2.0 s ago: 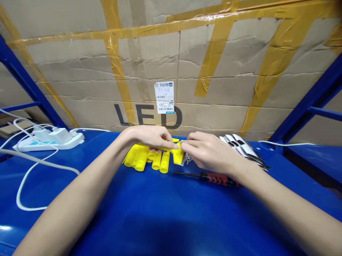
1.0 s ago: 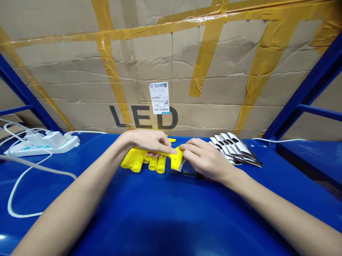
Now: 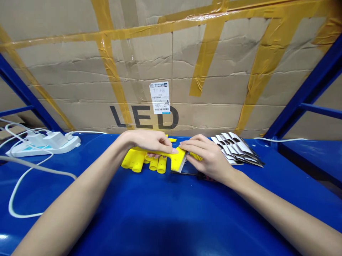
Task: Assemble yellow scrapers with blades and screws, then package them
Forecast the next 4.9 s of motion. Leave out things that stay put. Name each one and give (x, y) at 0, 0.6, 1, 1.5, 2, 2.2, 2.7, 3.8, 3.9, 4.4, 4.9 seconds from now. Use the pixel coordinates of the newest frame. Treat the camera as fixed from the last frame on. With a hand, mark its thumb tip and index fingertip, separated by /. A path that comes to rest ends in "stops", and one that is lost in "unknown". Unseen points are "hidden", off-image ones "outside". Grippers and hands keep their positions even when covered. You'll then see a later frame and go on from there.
yellow scraper with blade: (167, 155) (167, 153) (167, 153) (169, 155) (173, 152) (172, 152) (169, 151) (180, 152) (180, 149) (181, 151) (182, 145)
left hand: (179, 158)/(161, 157) (180, 152)/(162, 155) (176, 152)/(159, 155) (176, 155)/(160, 156) (178, 151)/(163, 151) (176, 152)/(162, 152) (177, 151)/(163, 155) (173, 157)/(185, 147) (167, 157)/(187, 155) (159, 158)/(182, 162) (157, 155)/(187, 152)
right hand: (185, 152)/(179, 149) (187, 150)/(179, 146) (195, 152)/(189, 146) (191, 161)/(192, 164) (192, 163)/(192, 164) (190, 159)/(194, 158) (185, 156)/(184, 160) (187, 161)/(190, 156) (187, 161)/(190, 156) (187, 160)/(191, 158) (190, 152)/(193, 149)

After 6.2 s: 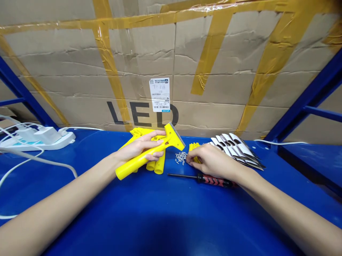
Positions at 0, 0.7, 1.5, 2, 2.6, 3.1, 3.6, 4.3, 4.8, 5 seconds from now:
yellow scraper with blade: (150, 154) (147, 155) (151, 159) (152, 158) (148, 154) (149, 155) (150, 157) (150, 157) (155, 168) (155, 169)
left hand: (163, 142)/(166, 136) (163, 143)/(168, 136) (168, 146)/(170, 139) (169, 145)/(170, 138) (163, 141)/(165, 132) (164, 142)/(167, 134) (166, 142)/(167, 136) (166, 143)/(167, 136) (175, 153)/(177, 145) (177, 153)/(178, 147)
right hand: (192, 162)/(189, 166) (192, 163)/(190, 165) (187, 150)/(194, 152) (186, 146)/(191, 135) (191, 157)/(191, 161) (192, 161)/(190, 161) (192, 160)/(190, 163) (192, 162)/(190, 162) (188, 146)/(197, 147) (190, 147)/(196, 145)

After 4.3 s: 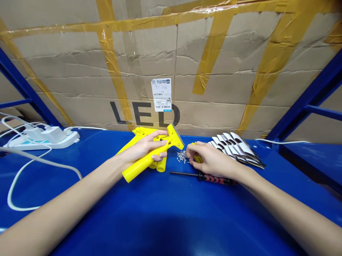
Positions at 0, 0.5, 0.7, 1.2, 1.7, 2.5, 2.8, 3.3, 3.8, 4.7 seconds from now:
yellow scraper with blade: (153, 155) (158, 166) (158, 166) (158, 167) (158, 165) (153, 165) (156, 168) (155, 169) (156, 169) (161, 172)
red and black screwdriver: (210, 178) (210, 178) (210, 178) (210, 178) (210, 178) (234, 172) (238, 160) (234, 158) (234, 158) (231, 156)
small silver screw: hidden hidden hidden (192, 161) (190, 154) (184, 152) (186, 156) (186, 156) (186, 157) (186, 150)
small silver screw: hidden (184, 143) (185, 145) (184, 142) (182, 139) (176, 139) (178, 143) (178, 144) (178, 144) (180, 140)
left hand: (168, 142)/(169, 135) (177, 151)/(179, 143) (179, 151)/(180, 145) (180, 154)/(181, 147) (178, 148)/(178, 142) (171, 149)/(171, 140) (174, 152)/(173, 145) (174, 153)/(173, 145) (174, 153)/(173, 145) (184, 150)/(174, 142)
right hand: (193, 160)/(191, 160) (190, 144)/(198, 145) (191, 146)/(197, 143) (187, 148)/(193, 135) (191, 134)/(196, 131) (238, 175)/(230, 169) (246, 160)/(238, 154) (239, 159)/(235, 154) (241, 159)/(236, 154) (244, 149)/(237, 146)

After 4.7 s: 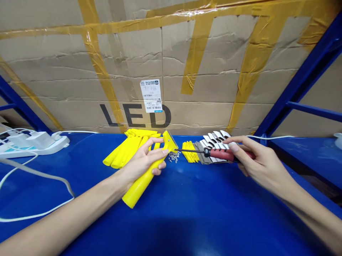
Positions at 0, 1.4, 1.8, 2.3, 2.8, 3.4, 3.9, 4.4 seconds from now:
red and black screwdriver: (217, 154) (214, 153) (213, 152) (209, 152) (213, 153) (210, 151) (207, 152) (207, 152)
right hand: (228, 146)/(223, 143) (228, 141)/(226, 149) (227, 143)/(225, 147) (222, 148)/(221, 146) (228, 141)/(228, 148) (227, 145)/(227, 147) (222, 150)/(220, 148) (220, 151)/(220, 149)

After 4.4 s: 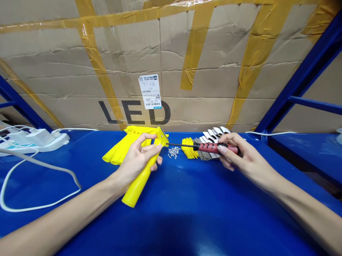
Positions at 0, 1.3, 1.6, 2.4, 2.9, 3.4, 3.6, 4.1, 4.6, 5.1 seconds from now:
yellow scraper with blade: (145, 171) (146, 172) (147, 174) (151, 178) (150, 176) (151, 176) (149, 174) (150, 176) (148, 174) (148, 173)
red and black screwdriver: (206, 147) (213, 147) (212, 147) (215, 143) (212, 143) (212, 143) (209, 143) (211, 146) (209, 143) (204, 143)
left hand: (168, 145)/(157, 139) (166, 149)/(160, 142) (167, 151)/(162, 143) (173, 150)/(164, 145) (171, 148)/(161, 142) (171, 146)/(161, 142) (169, 146)/(161, 142) (170, 147)/(159, 142) (169, 146)/(159, 141) (165, 144)/(156, 139)
right hand: (219, 146)/(220, 145) (226, 147)/(229, 145) (224, 148)/(226, 145) (232, 138)/(229, 136) (231, 139)/(225, 136) (230, 137)/(223, 135) (228, 140)/(221, 131) (231, 138)/(222, 132) (229, 140)/(224, 133) (223, 131)/(218, 133)

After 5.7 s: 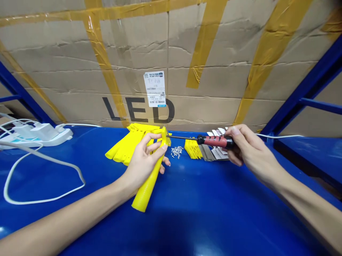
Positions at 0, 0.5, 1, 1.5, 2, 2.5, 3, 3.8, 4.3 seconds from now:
yellow scraper with blade: (152, 173) (149, 170) (152, 173) (150, 172) (150, 173) (148, 172) (153, 168) (164, 176) (168, 173)
red and black screwdriver: (212, 141) (210, 139) (212, 142) (210, 141) (212, 141) (209, 148) (224, 135) (211, 158) (209, 167)
left hand: (171, 144)/(161, 138) (172, 142)/(161, 137) (172, 144)/(162, 139) (171, 144)/(162, 139) (173, 144)/(162, 138) (171, 146)/(161, 137) (174, 143)/(166, 132) (189, 152)/(182, 142) (195, 149)/(186, 139)
right hand: (228, 130)/(227, 134) (226, 136)/(222, 134) (230, 132)/(222, 137) (227, 135)/(224, 137) (225, 137)/(223, 139) (215, 141)/(213, 145) (230, 128)/(228, 137) (212, 164)/(210, 158) (207, 155)/(211, 156)

